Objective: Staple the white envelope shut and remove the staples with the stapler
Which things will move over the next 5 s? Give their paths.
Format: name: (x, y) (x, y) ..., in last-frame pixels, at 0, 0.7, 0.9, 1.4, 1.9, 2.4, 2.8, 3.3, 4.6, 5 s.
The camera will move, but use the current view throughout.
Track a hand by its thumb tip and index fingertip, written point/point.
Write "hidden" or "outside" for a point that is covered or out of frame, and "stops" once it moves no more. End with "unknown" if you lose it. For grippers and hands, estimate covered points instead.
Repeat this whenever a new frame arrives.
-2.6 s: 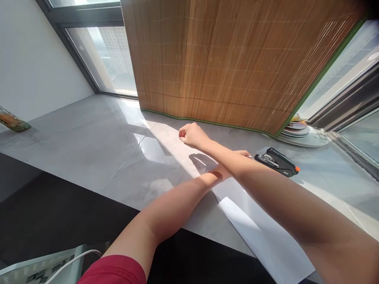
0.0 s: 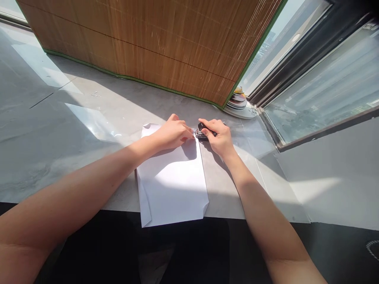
white envelope: (172, 177) (171, 179) (170, 178) (171, 178) (171, 177) (171, 178) (171, 177) (171, 176) (207, 170) (209, 171)
black and orange stapler: (207, 131) (208, 131) (207, 131) (207, 131) (209, 129) (212, 127) (213, 127) (213, 127) (213, 143) (219, 146)
right hand: (203, 127)/(197, 120) (200, 130)/(193, 124) (199, 130)/(193, 126) (200, 130)/(193, 126) (208, 123)/(202, 117) (213, 122)/(208, 117) (212, 122)/(211, 116) (211, 124)/(211, 119) (217, 149)/(214, 144) (222, 154)/(221, 148)

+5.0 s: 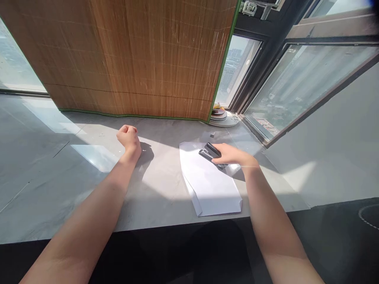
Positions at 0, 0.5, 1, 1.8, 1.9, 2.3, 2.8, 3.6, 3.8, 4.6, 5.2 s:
white envelope: (210, 180) (205, 178) (205, 178) (195, 180) (189, 180) (113, 192) (101, 188) (101, 188) (101, 188) (132, 197) (137, 205)
black and orange stapler: (212, 155) (214, 156) (214, 156) (205, 159) (198, 158) (127, 162) (119, 160) (119, 160) (119, 160) (153, 159) (167, 155)
right hand: (215, 162)/(213, 157) (227, 132)/(230, 140) (217, 136)/(218, 134) (197, 144)/(194, 138) (189, 145)/(187, 138) (120, 147)/(121, 140) (166, 143)/(168, 148) (212, 167)/(214, 174) (174, 181)/(175, 179) (153, 169)/(153, 163) (170, 166)/(170, 161)

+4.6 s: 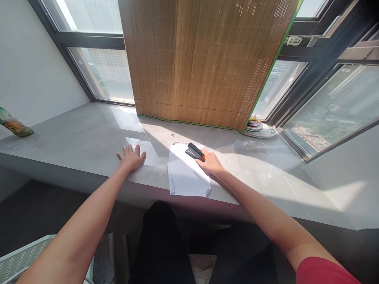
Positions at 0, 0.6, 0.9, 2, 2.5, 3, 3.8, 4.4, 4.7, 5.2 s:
white envelope: (188, 171) (198, 170) (206, 172) stops
black and orange stapler: (195, 153) (206, 152) (208, 153) (203, 155) (203, 153) (202, 154) (201, 150) (200, 151) (208, 148) (204, 154)
left hand: (144, 151)/(137, 146) (144, 151)/(136, 145) (144, 151)/(136, 145) (146, 150)/(146, 150) (188, 162)/(187, 154) (188, 161)/(187, 153) (183, 143)/(184, 141) (182, 146)/(188, 146) (179, 145)/(183, 141) (197, 151)/(197, 147)
right hand: (197, 160)/(197, 156) (209, 160)/(208, 156) (211, 157)/(209, 152) (214, 155)/(206, 151) (214, 157)/(205, 150) (214, 155)/(207, 147) (209, 153)/(203, 149) (208, 154)/(199, 155) (209, 152)/(208, 145) (199, 158)/(200, 149)

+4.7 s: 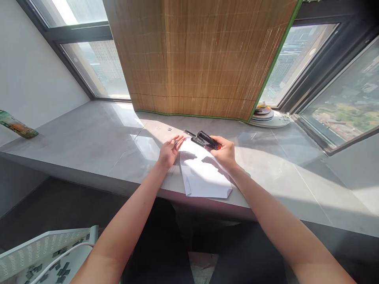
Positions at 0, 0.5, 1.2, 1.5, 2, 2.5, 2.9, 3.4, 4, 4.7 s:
black and orange stapler: (205, 142) (200, 149) (203, 151) (203, 151) (203, 151) (203, 151) (203, 145) stops
left hand: (174, 140)/(178, 136) (190, 147)/(192, 141) (160, 132)/(162, 150) (155, 132)/(157, 149) (169, 131)/(168, 140) (170, 136)/(175, 132) (170, 132)/(173, 131) (187, 133)/(190, 134) (194, 147)/(194, 141) (194, 146)/(193, 143)
right hand: (206, 147)/(205, 140) (195, 154)/(196, 144) (221, 134)/(221, 135) (242, 135)/(242, 135) (237, 126)/(236, 130) (208, 147)/(204, 141) (203, 150)/(199, 144) (205, 149)/(200, 142) stops

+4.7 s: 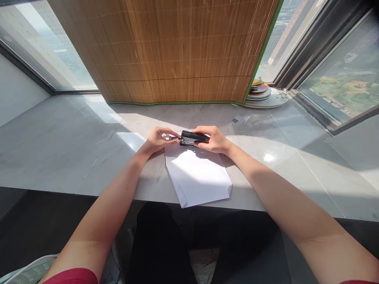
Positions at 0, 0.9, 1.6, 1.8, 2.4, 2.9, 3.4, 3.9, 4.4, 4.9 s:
white envelope: (197, 172) (197, 172) (197, 172) (195, 167) (186, 168) (186, 168) (187, 169) stops
black and orange stapler: (194, 139) (202, 133) (213, 118) (224, 118) (220, 130) (216, 130) (215, 130) stops
left hand: (181, 142)/(180, 138) (179, 138)/(178, 136) (179, 132)/(177, 129) (178, 136)/(179, 132) (174, 132)/(177, 130) stops
right hand: (196, 144)/(189, 137) (201, 138)/(197, 132) (210, 119)/(212, 115) (221, 118)/(224, 115) (216, 131)/(215, 128) (206, 124)/(211, 131) (205, 123)/(212, 131) stops

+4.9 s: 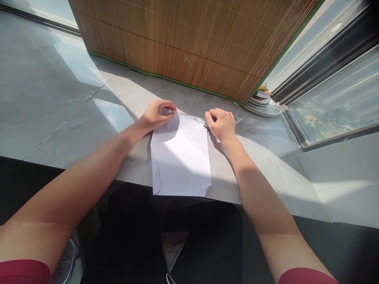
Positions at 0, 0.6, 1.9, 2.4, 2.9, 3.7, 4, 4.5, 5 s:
white envelope: (181, 155) (181, 154) (176, 157) (176, 160) (197, 160) (230, 162) (230, 162) (230, 162) hidden
black and orange stapler: (215, 121) (214, 120) (217, 120) (181, 127) (203, 130) (239, 139) (239, 139) (239, 139) hidden
left hand: (174, 114)/(175, 114) (173, 114)/(175, 114) (172, 116)/(173, 116) (164, 100)/(167, 105) (162, 101)/(164, 106) (162, 102)/(164, 108) (162, 104)/(165, 110) (163, 105)/(161, 111) (163, 102)/(156, 114)
right hand: (206, 112)/(209, 124) (205, 113)/(207, 123) (215, 121)/(222, 120) (183, 131)/(186, 129) (205, 135)/(207, 132) (258, 130)/(265, 136) (251, 134)/(257, 138) (241, 132)/(240, 126) unknown

